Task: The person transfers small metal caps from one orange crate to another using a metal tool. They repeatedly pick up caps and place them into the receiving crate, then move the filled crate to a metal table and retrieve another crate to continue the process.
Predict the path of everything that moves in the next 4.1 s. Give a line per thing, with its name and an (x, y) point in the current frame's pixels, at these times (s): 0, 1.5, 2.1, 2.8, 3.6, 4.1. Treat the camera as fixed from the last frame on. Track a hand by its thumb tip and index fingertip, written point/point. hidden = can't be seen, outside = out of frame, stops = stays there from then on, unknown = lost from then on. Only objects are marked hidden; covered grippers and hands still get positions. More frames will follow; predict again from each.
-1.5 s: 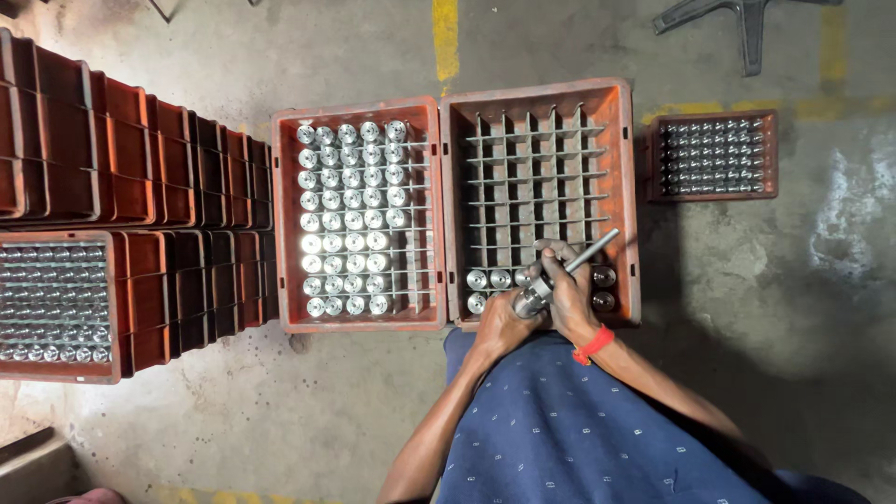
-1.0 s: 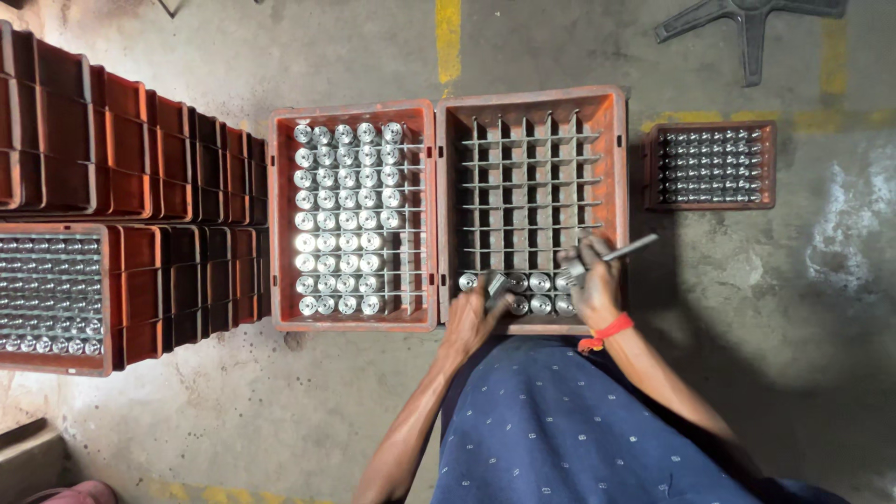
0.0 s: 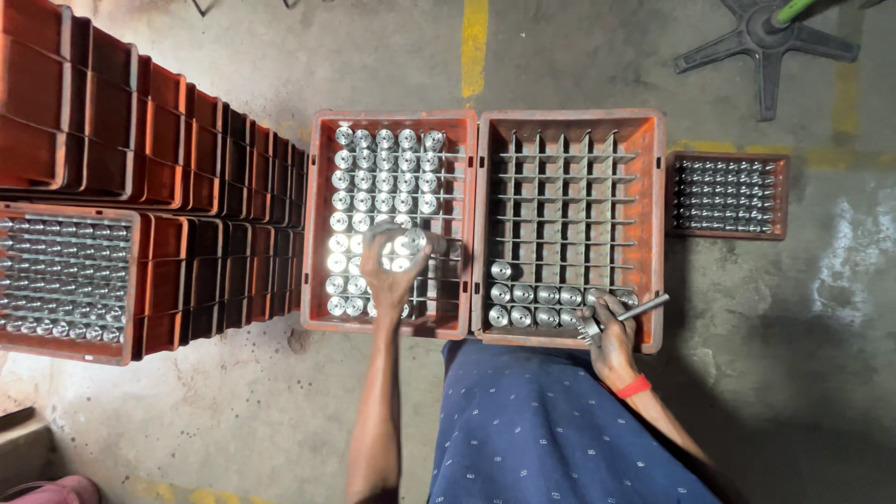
metal rod tool with toothed head: (626, 314) (635, 300) (621, 311) (599, 286) (651, 289) (635, 313)
silver metal cap: (414, 239) (532, 272) stops
silver metal cap: (427, 204) (427, 204) (417, 226) (556, 321) (554, 293) (553, 273)
left hand: (429, 250)/(409, 237) (472, 260)/(470, 246) (435, 236)/(414, 220) (567, 338)/(558, 318) (517, 279)/(520, 261) (443, 183)/(416, 166)
right hand: (598, 301)/(592, 291) (609, 285)/(606, 278) (595, 300)/(588, 291) (568, 274)/(561, 271) (626, 275)/(626, 268) (610, 299)/(605, 289)

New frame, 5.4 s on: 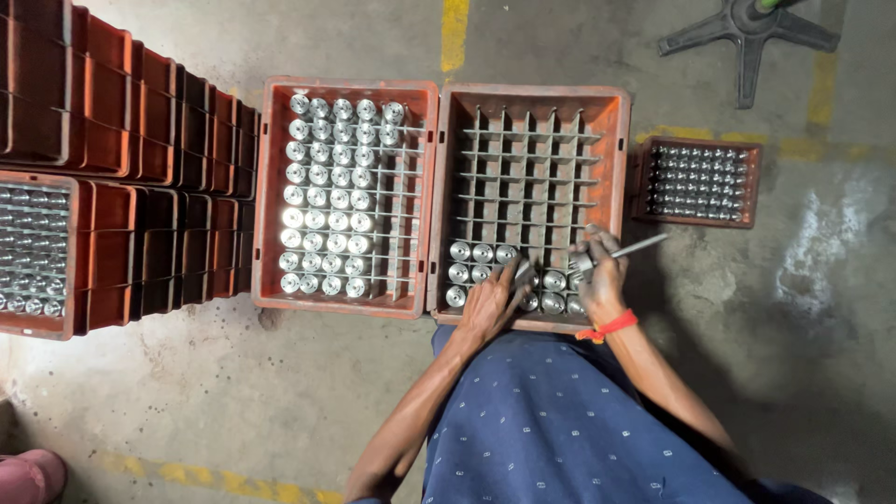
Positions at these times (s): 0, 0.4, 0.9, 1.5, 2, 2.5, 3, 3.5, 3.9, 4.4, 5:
metal rod tool with toothed head: (619, 252) (617, 282) (607, 309) (571, 263) (577, 266) (612, 259) (627, 281) (614, 319) (599, 304) (559, 267) (623, 264)
silver metal cap: (522, 274) (526, 266) (532, 256) stops
silver metal cap: (389, 134) (389, 134) (394, 136) (483, 273) (514, 299) (535, 291) (545, 274) (555, 258) stops
silver metal cap: (393, 112) (393, 112) (393, 112) (393, 112) (393, 112) (393, 112) (393, 112) (395, 114) (389, 164) (511, 297) (546, 288)
left hand: (520, 295)/(513, 254) (471, 251)/(474, 227) (408, 140)/(386, 111) (501, 283)/(492, 271) (519, 316)/(516, 293) (547, 307)/(530, 279) (480, 263)/(500, 238) (414, 115)/(391, 93) (410, 168)/(397, 162) (523, 315)/(516, 293) (558, 306)/(547, 275)
right hand: (592, 236)/(589, 229) (594, 267)/(591, 258) (584, 292)/(581, 281) (541, 251)/(535, 241) (544, 252)/(538, 245) (581, 244)/(580, 235) (604, 264)/(599, 254) (594, 300)/(590, 289) (575, 293)/(571, 281) (528, 255)/(520, 252) (597, 247)/(594, 236)

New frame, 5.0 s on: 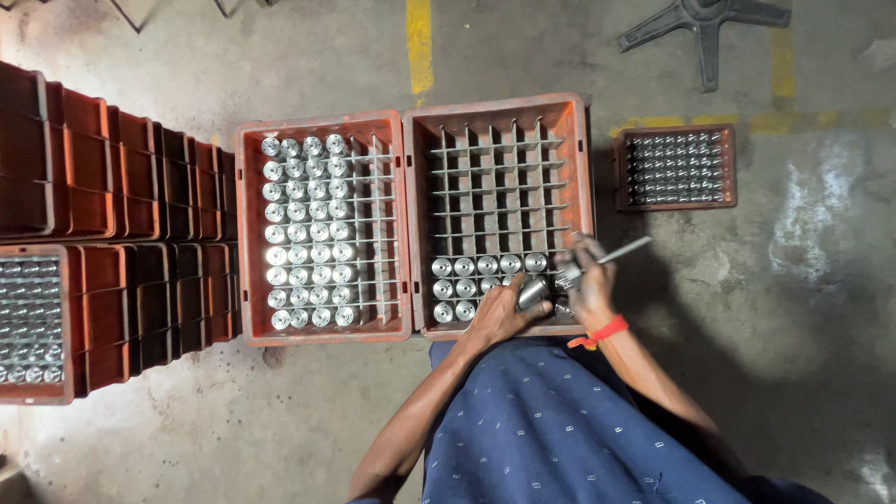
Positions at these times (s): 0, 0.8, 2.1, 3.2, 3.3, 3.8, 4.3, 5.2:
metal rod tool with toothed head: (605, 259) (604, 277) (562, 266) (576, 289) (575, 293) (538, 263) (551, 269) (592, 283)
silver metal cap: (532, 293) (565, 260) stops
silver metal cap: (342, 295) (343, 296) (509, 308) (441, 246) stops
silver metal cap: (344, 315) (344, 315) (344, 315) (327, 323) (292, 321) (488, 304) (514, 307) (463, 244)
left hand: (547, 308)/(534, 279) (367, 299)/(341, 285) (528, 327)/(516, 300) (349, 323)/(329, 319) (323, 325)/(314, 308) (502, 314)/(489, 292) (527, 327)/(516, 307) (369, 284)/(345, 266)
right hand: (578, 245)/(574, 235) (577, 262)/(573, 257) (537, 256)/(534, 253) (549, 280)/(544, 273) (547, 283)/(541, 275) (507, 256)/(499, 251) (518, 265)/(513, 267) (567, 271)/(562, 263)

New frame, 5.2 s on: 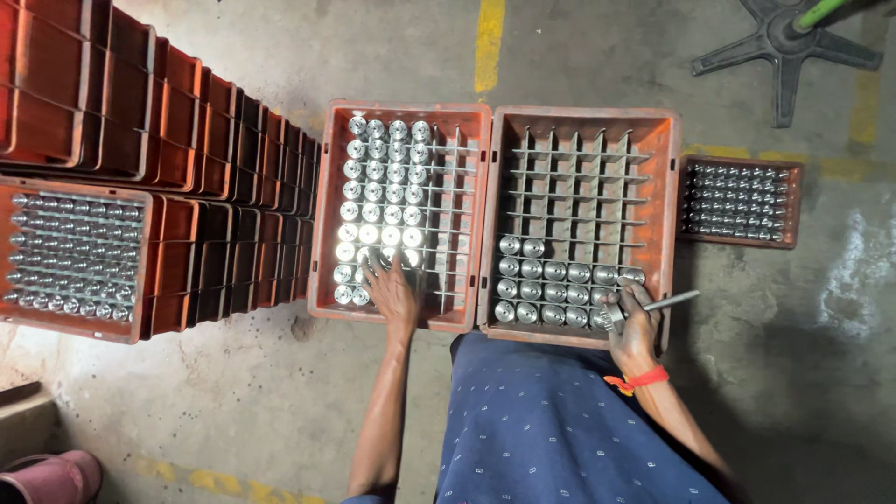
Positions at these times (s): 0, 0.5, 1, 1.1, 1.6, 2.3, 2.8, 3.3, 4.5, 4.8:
metal rod tool with toothed head: (650, 305) (625, 300) (605, 287) (605, 287) (664, 274) (634, 299) (602, 275) (606, 278) (638, 295) (623, 298)
silver metal cap: (410, 258) (419, 264) (560, 318) (564, 320) (550, 251) stops
silver metal cap: (412, 237) (412, 237) (412, 237) (412, 237) (412, 237) (409, 240) (529, 298) (573, 317) (580, 251) (580, 251)
silver metal cap: (412, 216) (412, 216) (412, 216) (412, 216) (412, 216) (412, 216) (412, 216) (412, 216) (417, 215) (420, 241)
left hand: (421, 273)/(402, 252) (421, 270)/(414, 254) (564, 340)/(559, 316) (566, 341)/(561, 327) (528, 284)/(556, 245) (417, 248)/(394, 227) (544, 304)/(532, 287) (583, 338)/(573, 311) (429, 218)/(403, 201) (416, 251)/(426, 234)
right hand: (625, 289)/(620, 280) (594, 290)/(588, 281) (572, 275)/(562, 274) (569, 278)/(559, 277) (640, 256)/(641, 249) (608, 285)/(603, 276) (572, 266)/(565, 259) (577, 273)/(568, 269) (614, 281)/(609, 273) (597, 287)/(592, 277)

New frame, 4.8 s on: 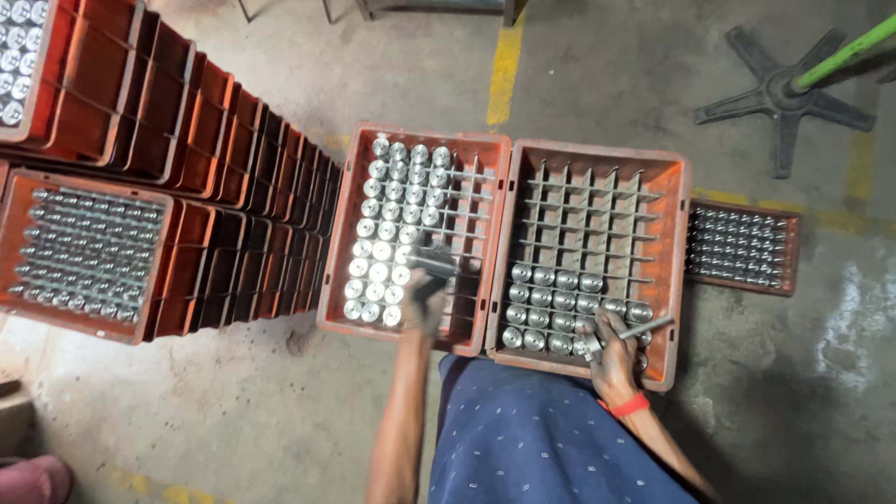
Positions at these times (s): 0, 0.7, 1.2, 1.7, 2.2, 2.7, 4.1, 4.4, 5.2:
metal rod tool with toothed head: (627, 332) (619, 319) (690, 327) (671, 347) (644, 356) (603, 303) (679, 353) (651, 354) (597, 312)
silver metal cap: (433, 262) (579, 348) (606, 289) (614, 286) stops
silver metal cap: (430, 216) (430, 216) (430, 216) (430, 216) (421, 227) (540, 334) (639, 290) stops
silver metal cap: (435, 197) (435, 197) (435, 197) (435, 197) (435, 197) (435, 197) (435, 197) (436, 197) (554, 346)
left hand: (427, 271)/(437, 255) (587, 372)/(576, 351) (584, 306)/(607, 280) (451, 248)/(441, 227) (436, 237)/(413, 222) (548, 343)/(536, 324) (437, 208)/(416, 188) (446, 204)/(424, 187) (563, 365)/(554, 343)
right hand: (601, 320)/(597, 309) (584, 310)/(576, 306) (665, 306)/(661, 298) (646, 328)/(642, 319) (619, 339)/(615, 329) (575, 291)/(568, 285) (654, 329)/(650, 319) (628, 336)/(623, 326) (564, 303)/(556, 300)

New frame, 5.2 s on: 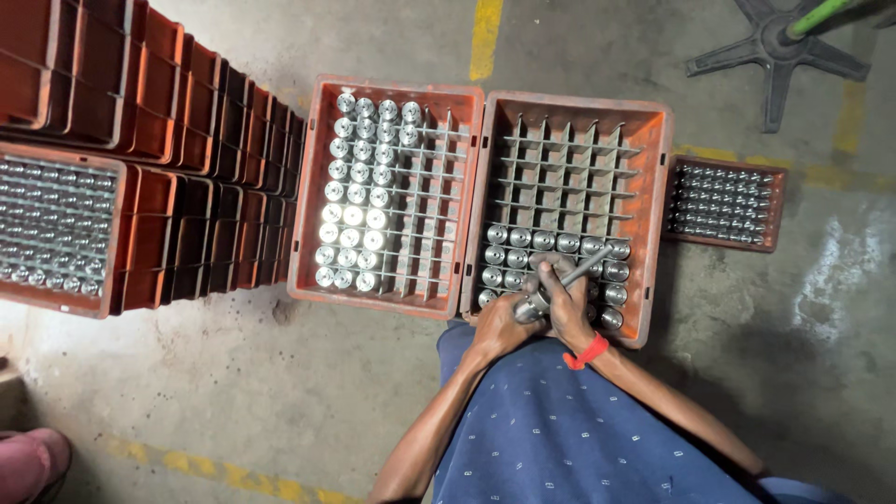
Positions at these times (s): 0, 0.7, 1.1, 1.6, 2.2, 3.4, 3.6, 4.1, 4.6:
metal rod tool with toothed head: (574, 273) (621, 276) (631, 310) (623, 322) (577, 270) (636, 314) (633, 329) (601, 289) (567, 274)
silver metal cap: (531, 308) (496, 215) stops
silver metal cap: (409, 134) (409, 134) (409, 134) (395, 155) (531, 302) (501, 190) stops
silver metal cap: (410, 112) (410, 112) (410, 112) (410, 112) (410, 112) (410, 112) (414, 113) (456, 226) (528, 304)
left hand: (541, 327)/(533, 305) (487, 229)/(505, 207) (422, 165)/(403, 130) (416, 166)/(396, 149) (543, 322)/(537, 307) (421, 142)/(402, 109) (432, 115)/(410, 96) (481, 219)/(478, 228) (541, 321)/(531, 305)
right hand: (541, 265)/(534, 262) (599, 262)/(594, 252) (610, 292)/(606, 280) (600, 304)/(595, 293) (545, 260)/(538, 256) (614, 295)/(611, 286) (613, 306)/(609, 296) (575, 276)/(571, 269) (534, 266)/(527, 264)

